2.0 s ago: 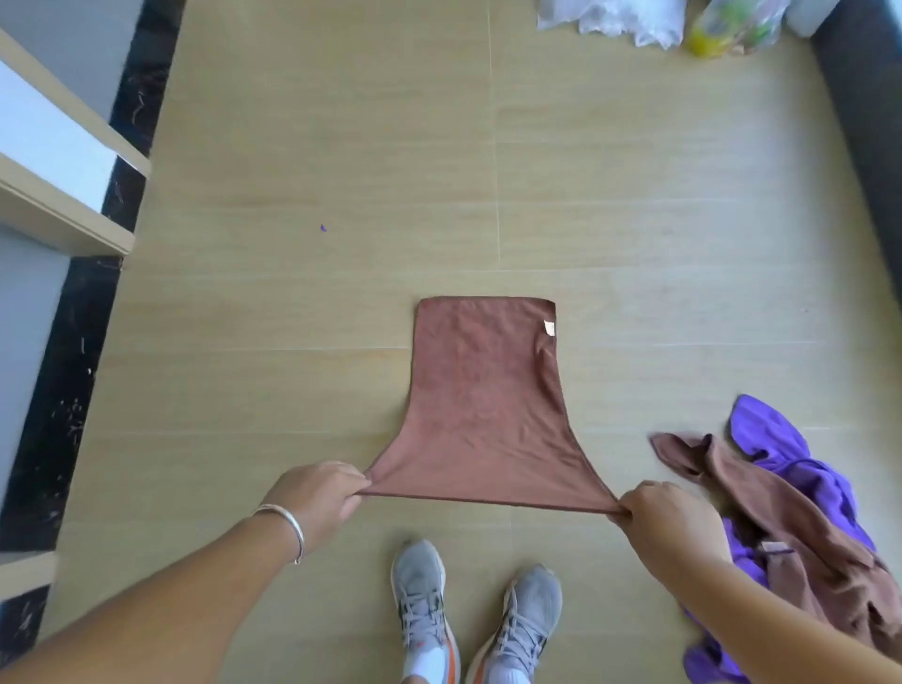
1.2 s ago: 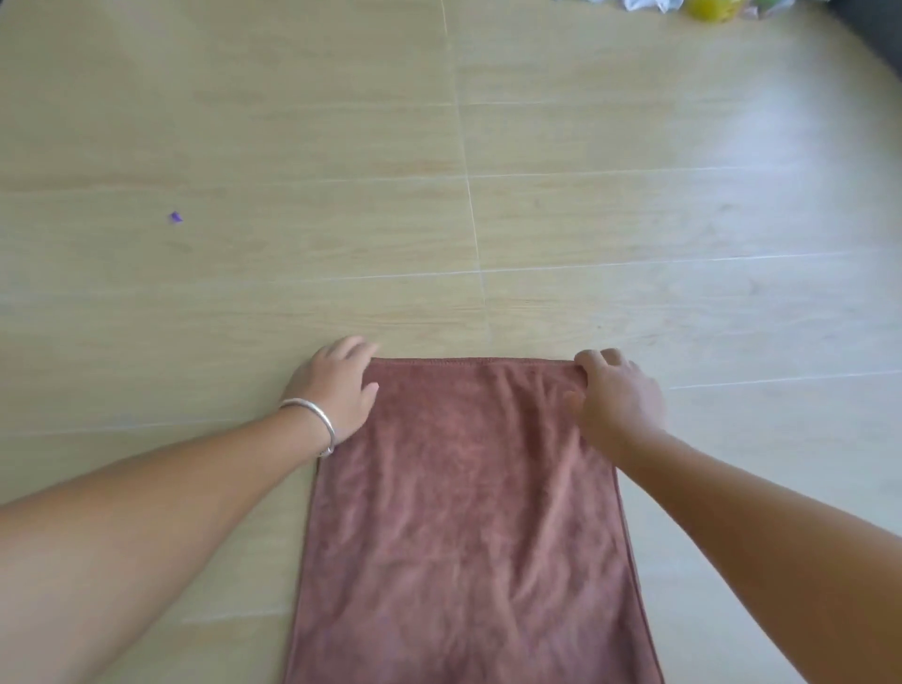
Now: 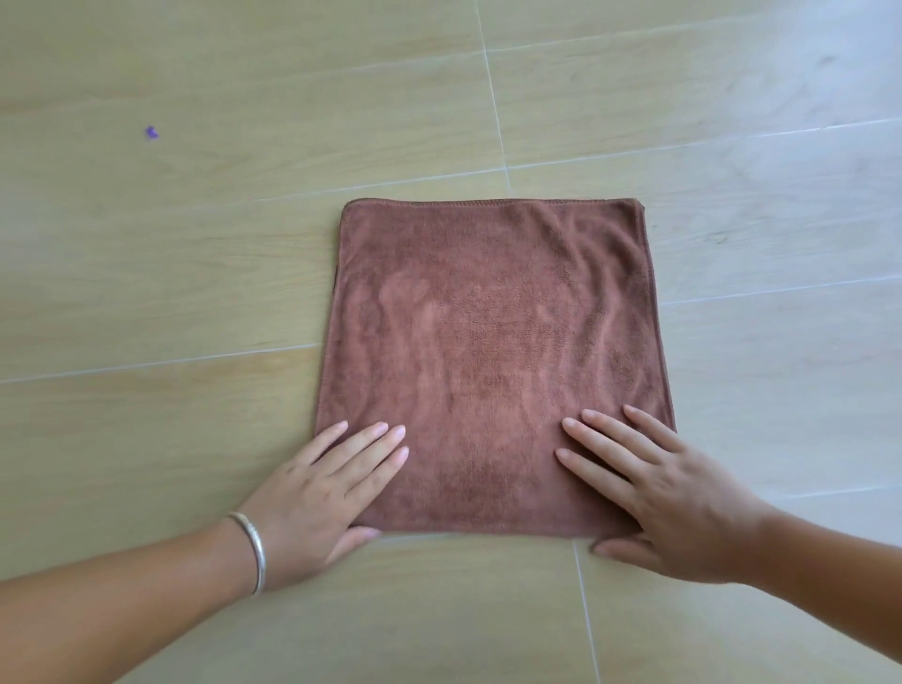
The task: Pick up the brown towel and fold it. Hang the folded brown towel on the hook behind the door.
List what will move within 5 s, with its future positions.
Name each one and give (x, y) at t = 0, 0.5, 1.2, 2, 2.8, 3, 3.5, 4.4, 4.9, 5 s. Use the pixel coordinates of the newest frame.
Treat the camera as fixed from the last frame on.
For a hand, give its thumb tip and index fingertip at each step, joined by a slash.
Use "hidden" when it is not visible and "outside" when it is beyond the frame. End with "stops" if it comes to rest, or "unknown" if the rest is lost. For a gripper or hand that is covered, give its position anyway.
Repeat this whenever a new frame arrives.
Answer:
left hand: (376, 529)/(390, 451) (314, 494)/(345, 441) unknown
right hand: (594, 546)/(569, 450) (636, 506)/(633, 469) unknown

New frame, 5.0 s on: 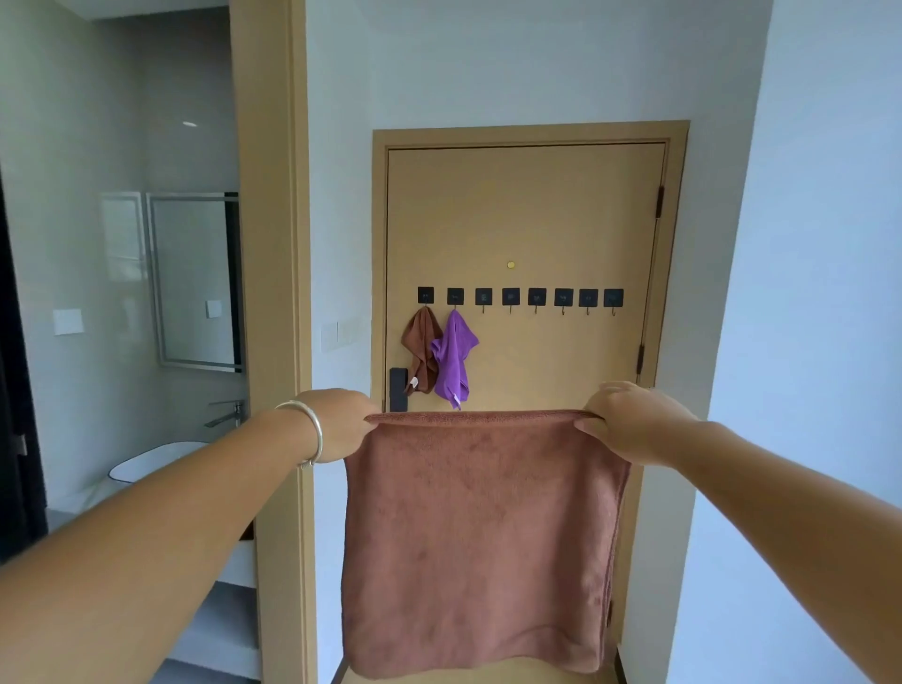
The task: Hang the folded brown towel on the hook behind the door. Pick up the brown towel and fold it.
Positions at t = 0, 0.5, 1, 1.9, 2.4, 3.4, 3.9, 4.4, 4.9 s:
brown towel: (481, 540) (488, 429) (474, 397) (471, 361) (479, 337) (483, 344) (480, 346) (480, 346) hidden
left hand: (365, 413)/(358, 434) (404, 361)/(396, 375) (419, 350)/(413, 360) (440, 329)/(442, 332) (448, 321)/(456, 317) (469, 347)/(479, 342) (508, 313)/(508, 313) (580, 342)/(590, 331) (635, 361)/(647, 353)
right hand: (574, 414)/(582, 425) (544, 357)/(548, 367) (525, 353)/(530, 360) (511, 331)/(517, 339) (513, 310)/(506, 310) (486, 340)/(482, 327) (529, 338)/(526, 340) (612, 351)/(612, 346) (658, 371)/(673, 360)

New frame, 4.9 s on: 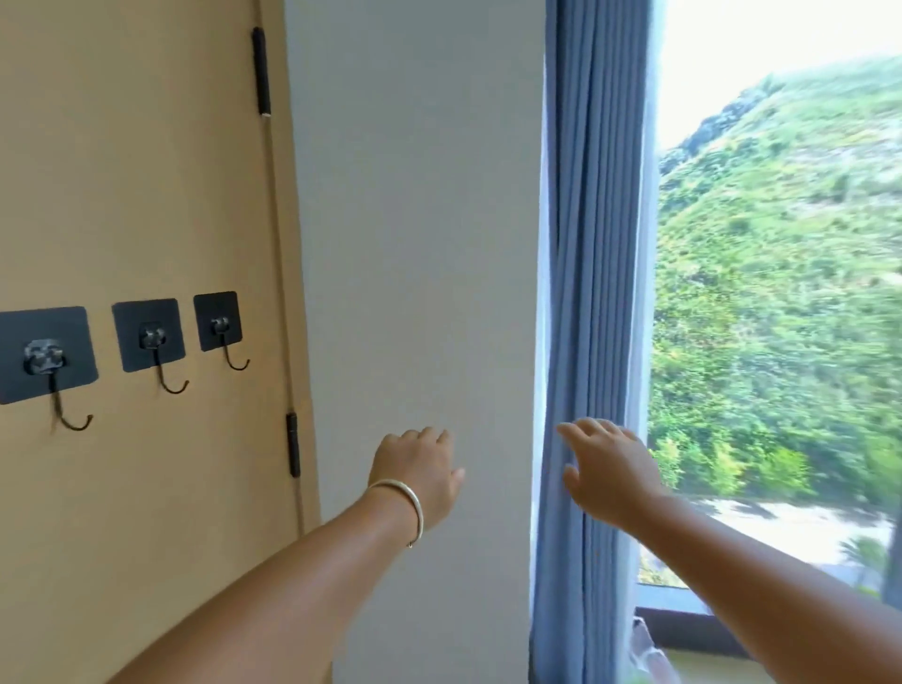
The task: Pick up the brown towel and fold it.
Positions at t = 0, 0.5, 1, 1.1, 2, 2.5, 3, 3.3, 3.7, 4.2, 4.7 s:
left hand: (460, 462)/(448, 431) (841, 521)/(808, 469) outside outside unknown
right hand: (566, 461)/(555, 426) outside unknown

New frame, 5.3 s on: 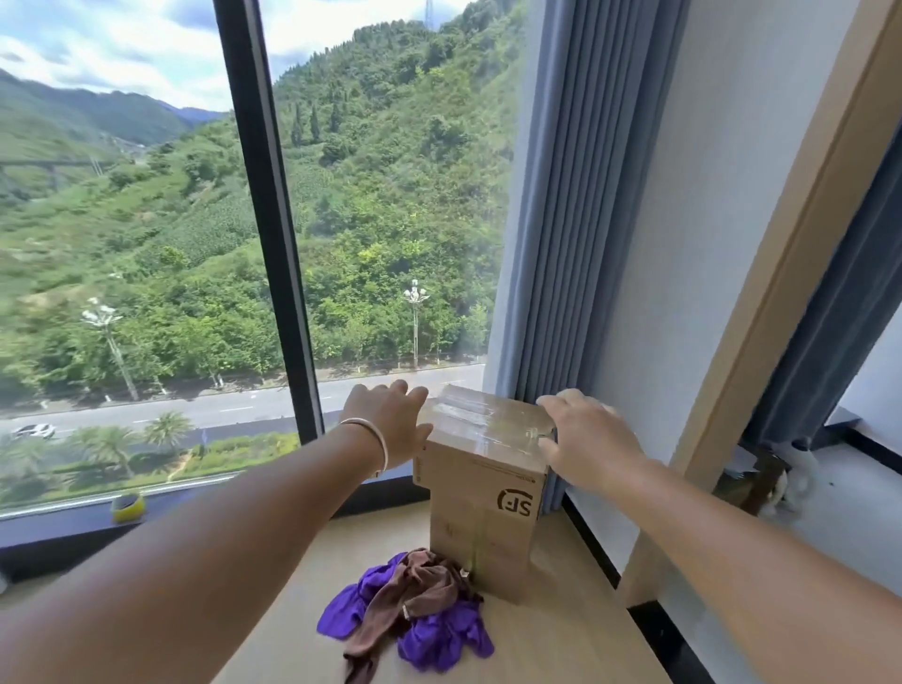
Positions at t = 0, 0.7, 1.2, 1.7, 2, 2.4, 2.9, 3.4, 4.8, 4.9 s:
brown towel: (388, 606) (388, 606) (388, 606) (388, 606) (388, 606) (372, 611) (358, 586) (213, 605) outside outside
left hand: (432, 419)/(421, 389) (333, 503)/(325, 493) (344, 596)/(339, 588) (350, 678)/(347, 666) outside/(346, 666) outside (332, 654)/(324, 640) (135, 641)/(153, 613) outside outside
right hand: (537, 433)/(536, 396) (396, 493)/(394, 477) (395, 596)/(394, 585) (392, 654)/(388, 644) (380, 666)/(366, 659) (386, 659)/(379, 654) (376, 611)/(366, 611) (231, 596)/(222, 601) outside outside

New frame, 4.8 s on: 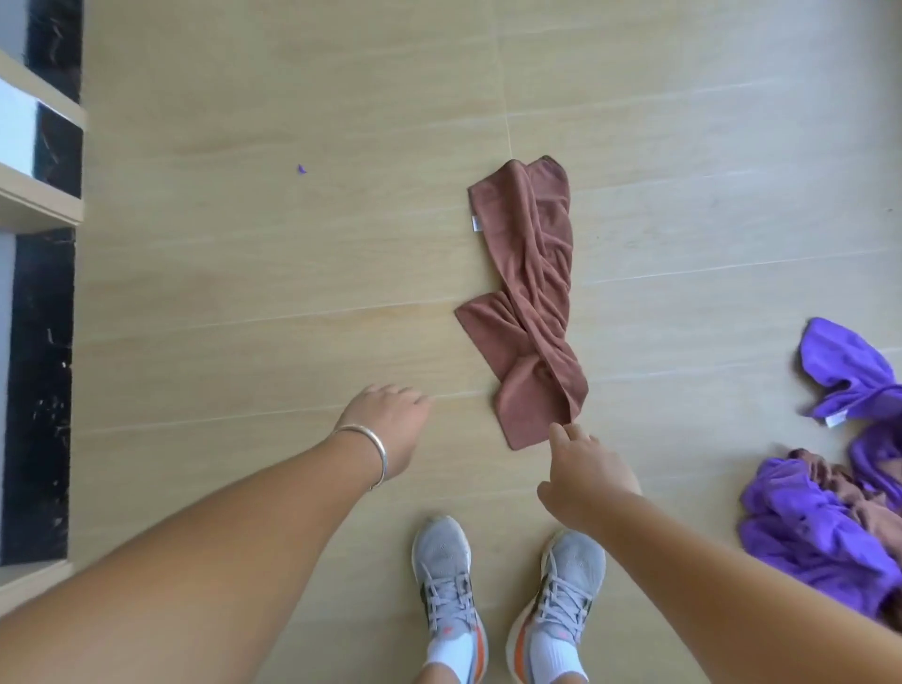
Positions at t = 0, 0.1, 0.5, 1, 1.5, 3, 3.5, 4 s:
brown towel: (533, 296) (533, 296) (533, 296) (536, 307) (535, 306) outside (390, 44) (449, 371)
left hand: (408, 418)/(429, 397) (421, 404)/(443, 377) (452, 357)/(473, 334) (489, 316)/(487, 316) (421, 322)/(421, 325) outside (28, 187)/(155, 188) (291, 480)/(331, 467)
right hand: (553, 475)/(552, 447) (538, 468)/(537, 439) (516, 425)/(533, 390) (534, 427)/(539, 414) (528, 407)/(553, 395) outside (802, 109)/(681, 145) (666, 462)/(618, 460)

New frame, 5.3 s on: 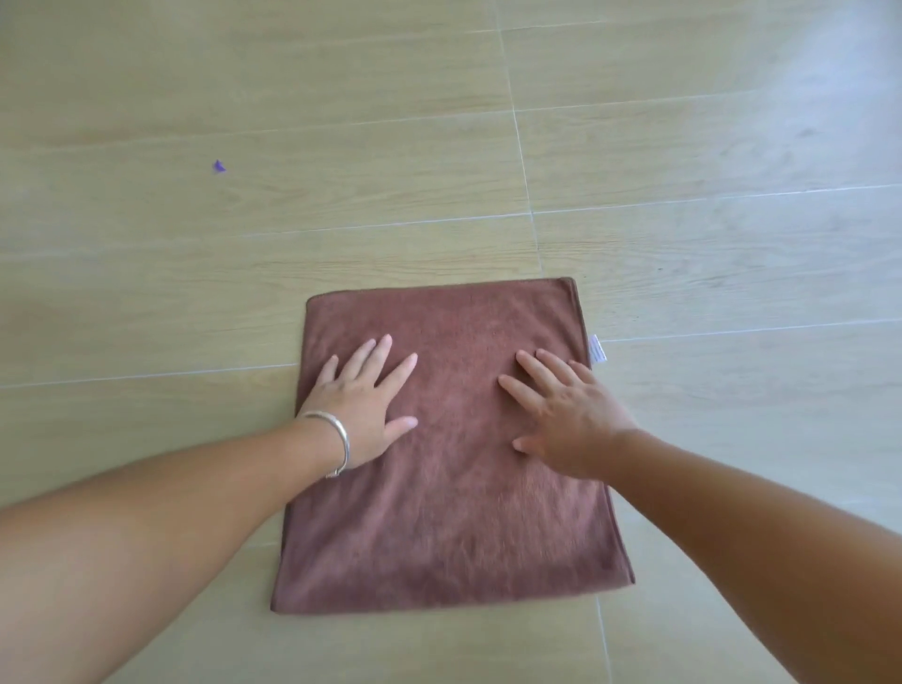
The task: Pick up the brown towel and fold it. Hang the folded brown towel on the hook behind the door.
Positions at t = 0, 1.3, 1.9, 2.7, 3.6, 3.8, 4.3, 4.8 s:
brown towel: (451, 448) (459, 367) hidden hidden hidden hidden hidden hidden
left hand: (413, 414)/(410, 351) (232, 452)/(292, 428) unknown
right hand: (509, 437)/(501, 368) (681, 457)/(613, 420) unknown

